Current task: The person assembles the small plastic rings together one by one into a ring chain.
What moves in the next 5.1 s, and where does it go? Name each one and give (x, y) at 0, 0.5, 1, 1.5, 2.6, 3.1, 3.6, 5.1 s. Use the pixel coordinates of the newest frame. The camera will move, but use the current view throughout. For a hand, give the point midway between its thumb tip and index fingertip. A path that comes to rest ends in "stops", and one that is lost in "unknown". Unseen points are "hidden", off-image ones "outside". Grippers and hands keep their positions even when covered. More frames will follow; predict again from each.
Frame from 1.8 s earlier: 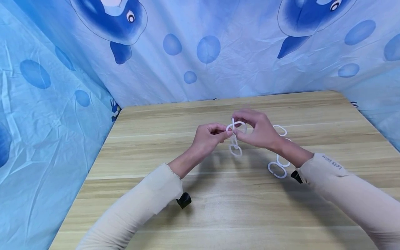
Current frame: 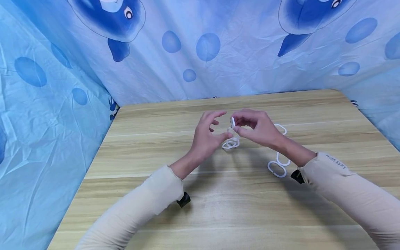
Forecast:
white plastic ring: (233, 124) (233, 126) (229, 124) (223, 123) (224, 124) (224, 124) (224, 124) (231, 124)
white plastic ring: (287, 144) (287, 144) (287, 144) (287, 144) (288, 143) (289, 145) (290, 145) (245, 116)
right hand: (230, 125) (231, 124) (242, 120) (280, 130) (282, 145) (282, 147) (284, 146) (241, 115)

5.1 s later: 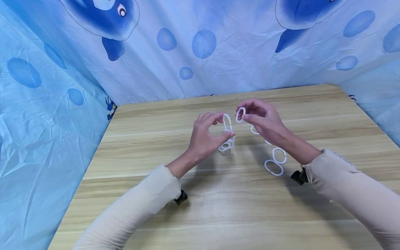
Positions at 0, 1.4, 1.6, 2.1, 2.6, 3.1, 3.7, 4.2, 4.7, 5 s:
white plastic ring: (241, 115) (231, 118) (231, 118) (231, 119) (230, 118) (232, 118) (230, 120) (229, 115) stops
right hand: (238, 113) (229, 116) (229, 116) (228, 116) (228, 116) (230, 117) (227, 119) (227, 114) stops

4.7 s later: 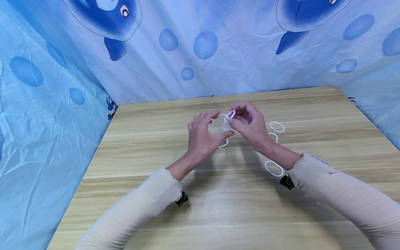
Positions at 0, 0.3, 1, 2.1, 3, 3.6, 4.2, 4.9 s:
white plastic ring: (230, 116) (229, 117) (226, 116) (223, 116) (224, 108) (224, 110) stops
left hand: (224, 122) (224, 121) (221, 118) (216, 120) (218, 116) (218, 118) stops
right hand: (228, 115) (227, 116) (228, 115) (242, 110) (273, 117) (274, 124) (274, 126) (278, 128)

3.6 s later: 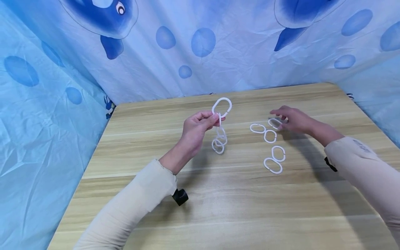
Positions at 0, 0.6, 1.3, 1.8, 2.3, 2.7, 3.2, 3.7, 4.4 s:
white plastic ring chain: (220, 133) (221, 132) (221, 133) (221, 134) (223, 133) (223, 133) (223, 134) (223, 135) (229, 138)
white plastic ring: (276, 124) (277, 124) (281, 125) (283, 126) (276, 110) (253, 113) (239, 119) (234, 117) (231, 116)
right hand: (272, 121) (272, 124) (276, 125) (277, 126) (270, 112) (250, 114) (234, 119) (229, 117) (229, 117)

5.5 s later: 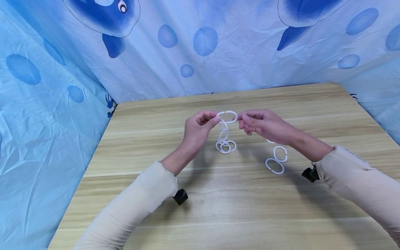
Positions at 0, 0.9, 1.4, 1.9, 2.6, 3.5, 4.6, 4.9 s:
white plastic ring: (227, 117) (221, 119) (223, 120) (224, 121) (223, 121) (228, 123) (234, 126) (232, 125)
white plastic ring: (280, 154) (280, 154) (280, 154) (282, 155) (281, 145) (260, 114) (235, 117) (231, 121)
left hand: (216, 117) (210, 117) (213, 118) (213, 118) (212, 118) (217, 120) (223, 123) (222, 122)
right hand: (236, 119) (274, 142) (276, 157) (276, 156) (275, 147) (258, 112) (232, 114) (229, 118)

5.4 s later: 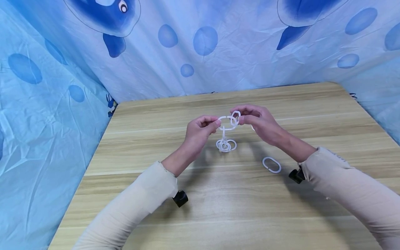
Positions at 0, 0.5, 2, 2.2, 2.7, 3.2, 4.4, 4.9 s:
white plastic ring: (227, 123) (230, 131) hidden hidden hidden hidden hidden hidden
white plastic ring: (236, 118) (235, 121) (222, 118) stops
white plastic ring: (272, 136) (272, 136) (272, 136) (272, 136) (272, 136) (272, 136) (270, 129) (260, 115)
right hand: (232, 115) (232, 118) (265, 116) (267, 123) (265, 136) (266, 137) (264, 130) (256, 112)

